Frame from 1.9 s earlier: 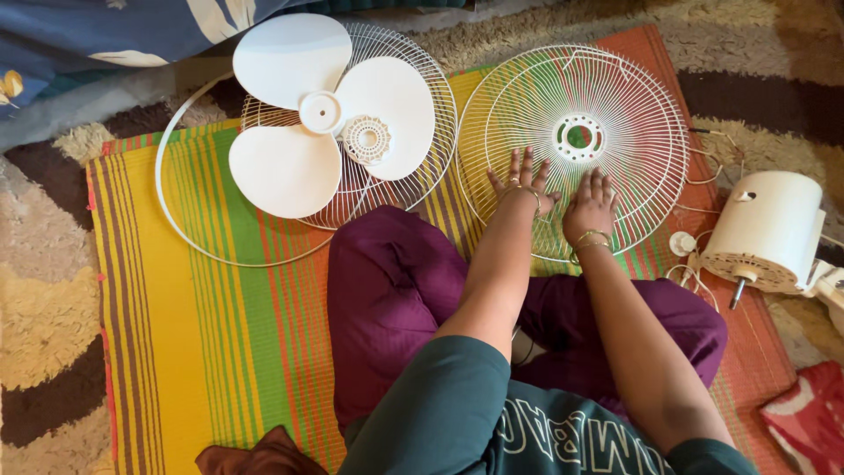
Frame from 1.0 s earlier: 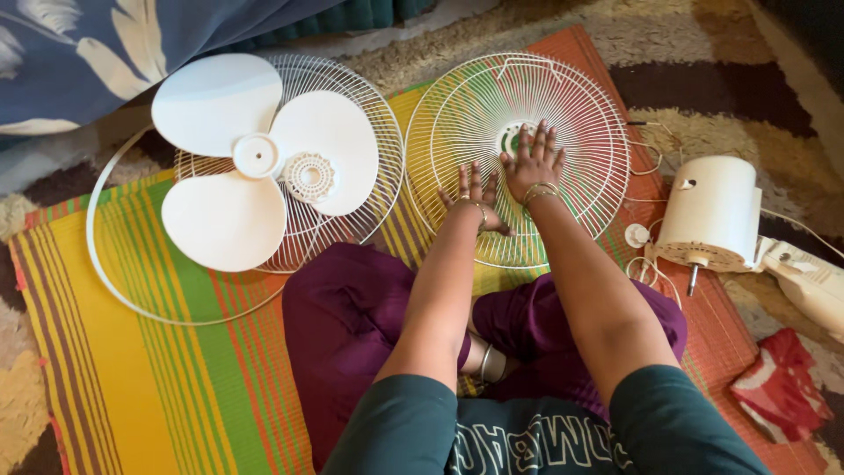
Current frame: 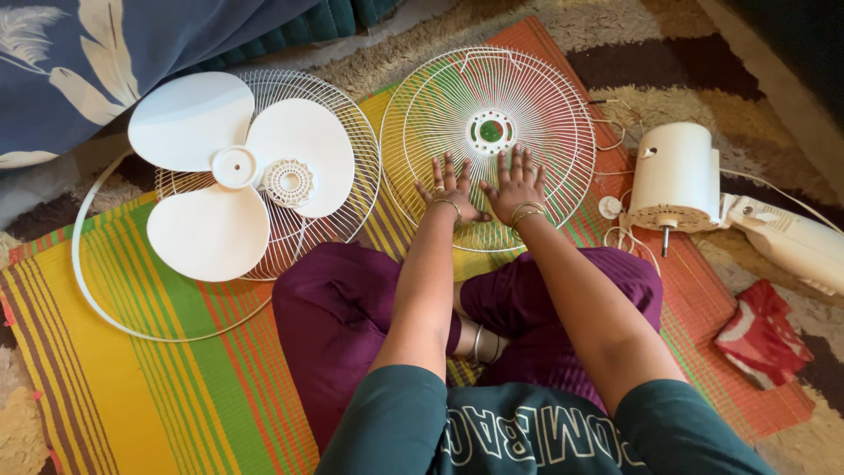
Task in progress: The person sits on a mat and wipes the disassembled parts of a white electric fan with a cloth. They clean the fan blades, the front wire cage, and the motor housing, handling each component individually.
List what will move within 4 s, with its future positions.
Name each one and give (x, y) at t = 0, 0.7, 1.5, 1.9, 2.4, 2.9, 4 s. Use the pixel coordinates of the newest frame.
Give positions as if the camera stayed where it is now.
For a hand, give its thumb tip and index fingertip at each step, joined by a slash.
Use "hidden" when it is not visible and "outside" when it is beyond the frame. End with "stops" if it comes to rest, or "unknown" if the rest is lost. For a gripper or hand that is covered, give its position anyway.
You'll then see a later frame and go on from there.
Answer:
left hand: (491, 221)/(465, 159) (486, 222)/(464, 171) (479, 219)/(462, 179) (475, 218)/(462, 181) (474, 218)/(462, 181) (478, 218)/(463, 181) (431, 234)/(415, 200)
right hand: (483, 179)/(502, 150) (475, 187)/(483, 155) (469, 155)/(488, 121) (480, 126)/(501, 98) (473, 136)/(497, 108) (477, 175)/(505, 147) (475, 198)/(465, 188)

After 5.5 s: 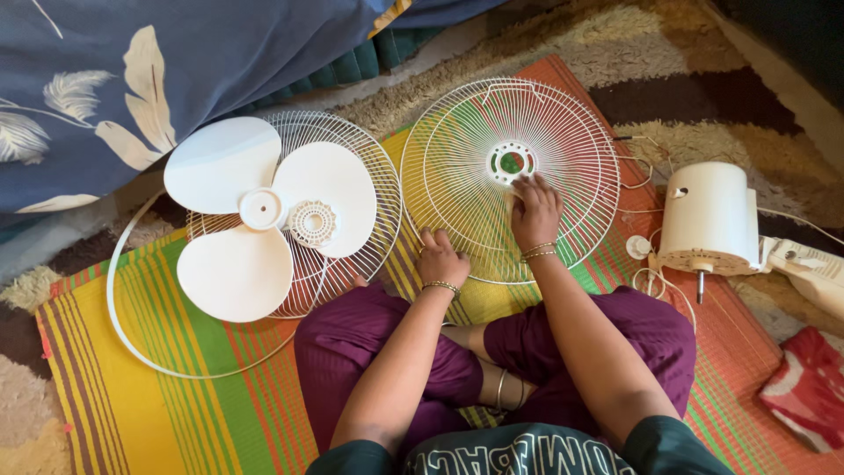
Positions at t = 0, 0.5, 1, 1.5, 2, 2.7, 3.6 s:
left hand: (457, 254)/(439, 235) (459, 255)/(440, 234) (463, 259)/(441, 233) (465, 259)/(440, 235) (466, 261)/(441, 234) (467, 260)/(436, 224) (462, 270)/(445, 268)
right hand: (516, 194)/(516, 178) (481, 227)/(493, 198) (496, 211)/(497, 188) (504, 207)/(518, 183) (476, 230)/(467, 208) (503, 231)/(509, 206) (520, 257)/(528, 263)

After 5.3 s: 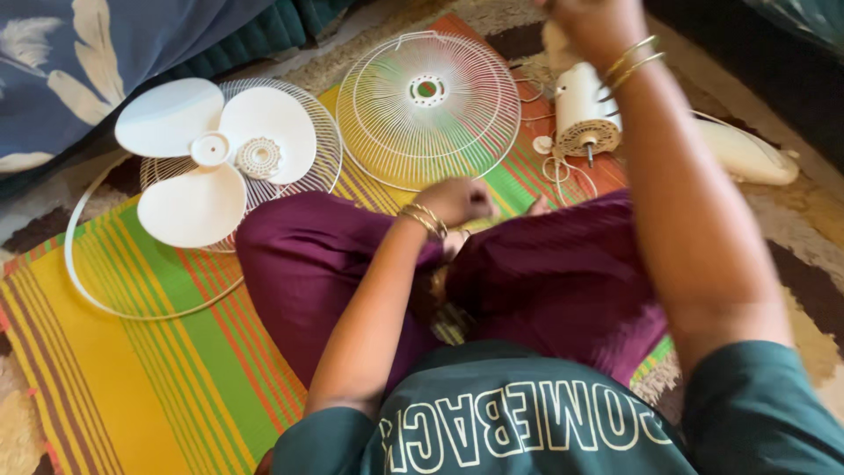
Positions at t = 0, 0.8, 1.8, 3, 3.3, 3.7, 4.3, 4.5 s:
white wire fan cage with handle and open hub: (427, 106) (427, 106) (440, 97) (445, 116) (451, 111) (450, 116) (460, 123) (460, 121)
small white wiping cloth: (559, 46) (484, 181) (515, 171) (491, 118) (426, 123) hidden hidden hidden
left hand: (491, 210)/(485, 206) (390, 157)/(382, 164) (353, 140)/(365, 140) (365, 126)/(347, 143) (374, 125)/(342, 138) (376, 131)/(365, 153) (398, 138)/(360, 151) (399, 136)/(361, 149)
right hand: (541, 10)/(533, 21) (466, 173)/(472, 172) (483, 158)/(486, 163) (473, 93)/(480, 103) (411, 126)/(418, 100) (416, 121)/(422, 93) (411, 146)/(407, 119) (422, 124)/(428, 97)

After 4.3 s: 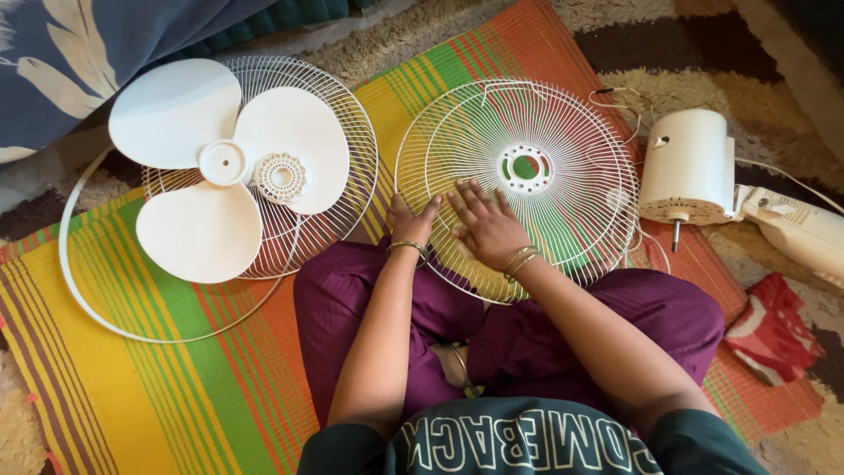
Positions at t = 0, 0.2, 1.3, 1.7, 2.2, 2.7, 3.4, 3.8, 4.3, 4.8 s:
left hand: (441, 199)/(392, 194) (443, 199)/(393, 194) (443, 204)/(414, 181) (443, 205)/(416, 185) (428, 197)/(417, 191) (416, 191)/(411, 197) stops
right hand: (456, 229)/(456, 189) (474, 198)/(487, 160) (492, 193)/(497, 180) (468, 222)/(463, 217) (468, 223)/(466, 203) (470, 205)/(491, 167) (472, 205)/(489, 168) (451, 237)/(456, 196) (447, 246)/(453, 200) (477, 202)/(494, 166)

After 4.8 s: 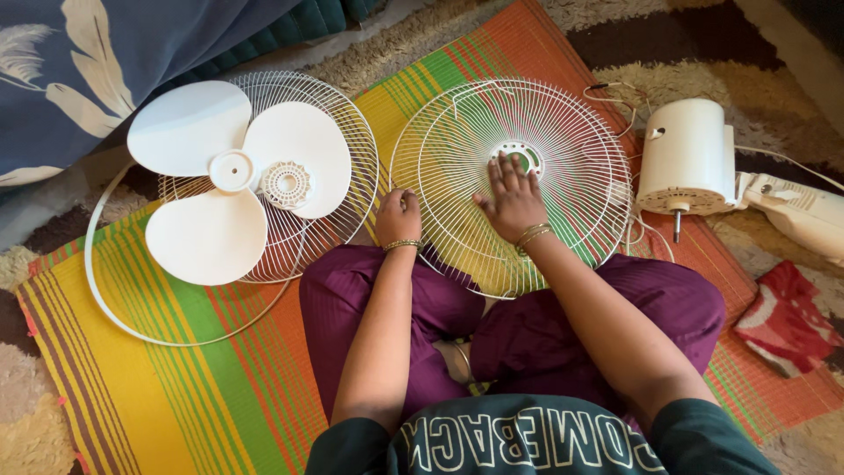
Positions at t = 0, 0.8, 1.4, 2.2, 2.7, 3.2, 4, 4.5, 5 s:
small white wiping cloth: hidden (514, 188) (468, 205) (501, 181) (497, 188) (478, 207) (452, 199) (456, 201) (510, 167)
left hand: (410, 190)/(408, 195) (412, 190)/(409, 195) (414, 190)/(411, 195) (419, 198)/(414, 198) (448, 200)/(439, 196) (468, 216)/(465, 209) (439, 196)/(446, 197) (442, 196)/(447, 197) (419, 194)/(398, 186)
right hand: (471, 196)/(488, 160) (507, 178)/(528, 151) (445, 248)/(431, 218) (519, 171)/(551, 139) (514, 179)/(520, 170) (493, 187)/(493, 185) (455, 229)/(454, 200) (468, 207)/(471, 190) (515, 177)/(523, 170)

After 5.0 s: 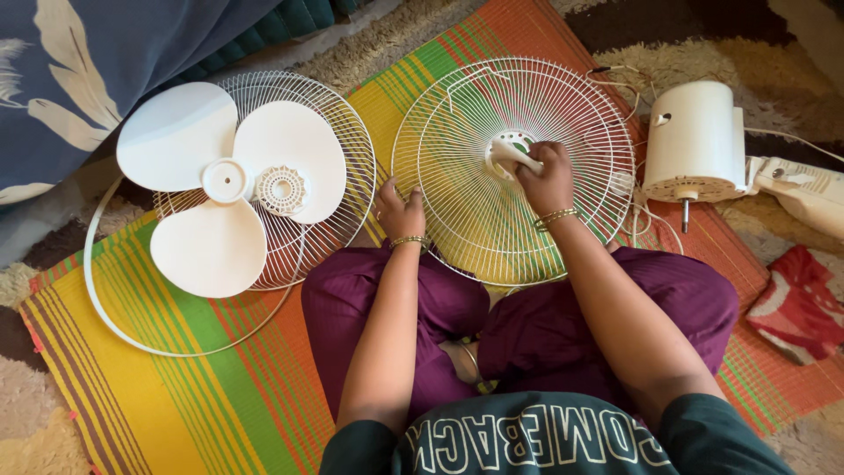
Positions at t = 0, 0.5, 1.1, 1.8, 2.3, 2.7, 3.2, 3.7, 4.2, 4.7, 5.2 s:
white wire fan cage with handle and open hub: (513, 166) (512, 163) (509, 152) (482, 136) (484, 135) (488, 149) (497, 168) (519, 207) (523, 179) (502, 160) (486, 136)
small white wiping cloth: (510, 157) (487, 181) (510, 155) (450, 183) (486, 162) (476, 165) (448, 212) (480, 204) (521, 181) (454, 167) (486, 143)
left hand: (418, 189)/(397, 182) (402, 184)/(405, 191) (375, 171)/(390, 175) (369, 178)/(389, 189) (372, 180)/(393, 188) (372, 186)/(391, 193) (380, 199)/(392, 192) (367, 183)/(387, 179) (382, 164)/(394, 185) (378, 176)/(393, 176) (394, 156)/(384, 162)
right hand: (516, 168)/(524, 160) (491, 193)/(497, 183) (509, 164)/(522, 156) (442, 228)/(438, 184) (463, 196)/(478, 149) (460, 196)/(467, 154) (460, 230)/(449, 214) (489, 211)/(481, 197) (538, 167)/(534, 162) (475, 184)/(459, 164) (446, 181)/(461, 137)

